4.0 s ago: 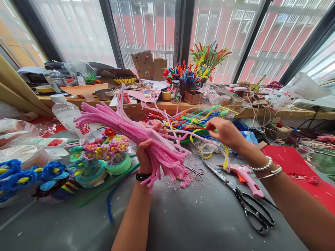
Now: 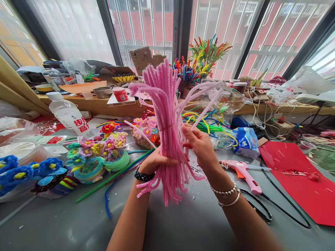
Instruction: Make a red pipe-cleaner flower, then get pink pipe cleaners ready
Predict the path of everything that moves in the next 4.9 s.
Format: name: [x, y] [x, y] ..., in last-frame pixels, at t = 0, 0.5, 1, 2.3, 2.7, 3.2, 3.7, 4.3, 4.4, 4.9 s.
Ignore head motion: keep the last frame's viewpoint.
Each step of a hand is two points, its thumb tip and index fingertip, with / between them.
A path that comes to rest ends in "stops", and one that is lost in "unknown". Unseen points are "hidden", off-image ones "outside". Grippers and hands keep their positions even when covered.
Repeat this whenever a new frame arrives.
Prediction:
bundle of bright pink pipe cleaners: [166, 130] [139, 128] [111, 126] [200, 60] [184, 116] stops
few pale pink pipe cleaners: [183, 115] [160, 119] [134, 122] [150, 123] [144, 126] [144, 128] [150, 127] [155, 127] stops
small silver scissors: [194, 169] [194, 169] [194, 169] [194, 169] [194, 169] [194, 169] [189, 166] [196, 162] [197, 162] [194, 168]
right hand: [184, 128]/[177, 129] [161, 153]/[161, 163] [165, 148]/[160, 151] [196, 121]/[201, 112] [197, 119]/[194, 114] [199, 119]/[198, 117] [196, 169]/[193, 164] [193, 168]/[184, 159] [192, 170]/[182, 160] [189, 172]/[177, 161]

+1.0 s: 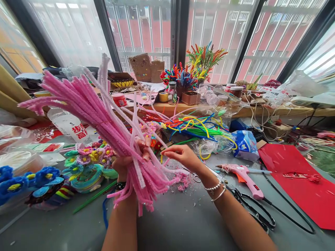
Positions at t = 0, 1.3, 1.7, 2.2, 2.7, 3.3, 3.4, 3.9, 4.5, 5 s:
bundle of bright pink pipe cleaners: [111, 134] [198, 70] [184, 121] stops
few pale pink pipe cleaners: [135, 129] [150, 129] [144, 132] [144, 134] [150, 133] [155, 132] stops
small silver scissors: [196, 176] [196, 176] [196, 176] [196, 176] [190, 172] [197, 168] [198, 167] [195, 175] stops
left hand: [136, 151]/[143, 145] [162, 139]/[160, 134] [145, 140]/[146, 139] [146, 140]/[147, 138] [152, 141]/[153, 138] [159, 143]/[160, 140] stops
right hand: [165, 154]/[161, 156] [196, 126]/[200, 117] [196, 123]/[193, 118] [199, 123]/[198, 121] [197, 174]/[194, 169] [194, 173]/[184, 164] [193, 176]/[182, 165] [190, 177]/[178, 166] [199, 185]/[186, 168] [183, 173]/[177, 164]

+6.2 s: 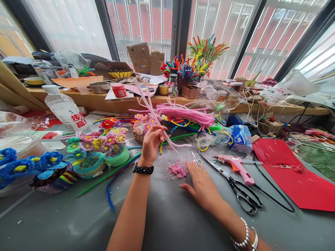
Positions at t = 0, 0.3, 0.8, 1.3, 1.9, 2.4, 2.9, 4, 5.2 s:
clump of pink fuzz scraps: [178, 169] [174, 169] [180, 167] [174, 170] [172, 172] [173, 172] [170, 172] [180, 174] [174, 174]
right hand: [180, 186]/[185, 165] [171, 188]/[177, 165] [178, 187]/[172, 170] [178, 169]/[173, 166] [177, 164]/[173, 164] [185, 174]/[179, 175] [180, 168]/[176, 171] [180, 175]/[175, 177] [179, 174]/[179, 179]

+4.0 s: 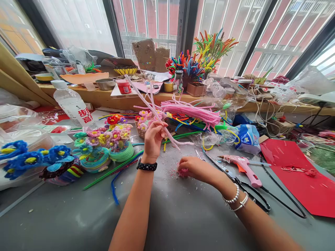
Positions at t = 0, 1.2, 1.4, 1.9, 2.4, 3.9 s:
clump of pink fuzz scraps: [183, 172] [177, 172] [178, 163] [177, 166] [170, 160] [177, 165]
right hand: [184, 174]/[178, 175] [183, 172]/[182, 177] [179, 163]/[180, 165] [179, 166]/[178, 168] [174, 159]/[173, 161] [183, 166]/[182, 170]

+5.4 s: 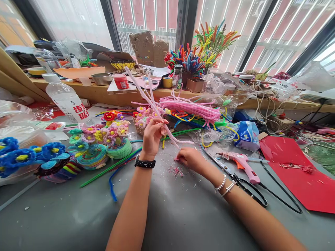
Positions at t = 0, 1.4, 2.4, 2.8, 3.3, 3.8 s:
clump of pink fuzz scraps: [176, 160] [177, 171] [181, 168] [180, 169] [178, 172] [173, 169]
right hand: [180, 159]/[178, 161] [180, 168]/[176, 171] [184, 165]/[181, 167] [185, 174]/[184, 178] [180, 173]/[179, 174] [176, 169]/[174, 170]

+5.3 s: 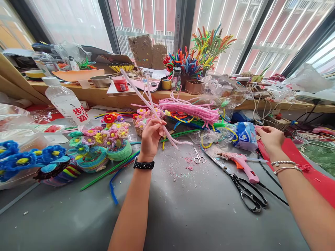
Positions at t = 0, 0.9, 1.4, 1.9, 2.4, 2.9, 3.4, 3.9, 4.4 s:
few pale pink pipe cleaners: [156, 116] [155, 116] [155, 116] [156, 116] [177, 126] [169, 126] [175, 128] [174, 129] [183, 132]
left hand: [160, 126]/[160, 125] [158, 126]/[159, 125] [159, 126]/[160, 125] [160, 126]/[161, 125] [180, 133]/[177, 128] [174, 127]/[176, 129] [181, 128]/[182, 129] [182, 129]/[184, 129] [191, 132]/[194, 133]
right hand: [256, 129]/[257, 129] [253, 130]/[253, 128] [253, 130]/[251, 128] [251, 123]/[248, 125] [186, 149]/[180, 148] [204, 150]/[203, 149] [230, 135]/[213, 132] [212, 137]/[206, 137] [225, 135]/[219, 140]

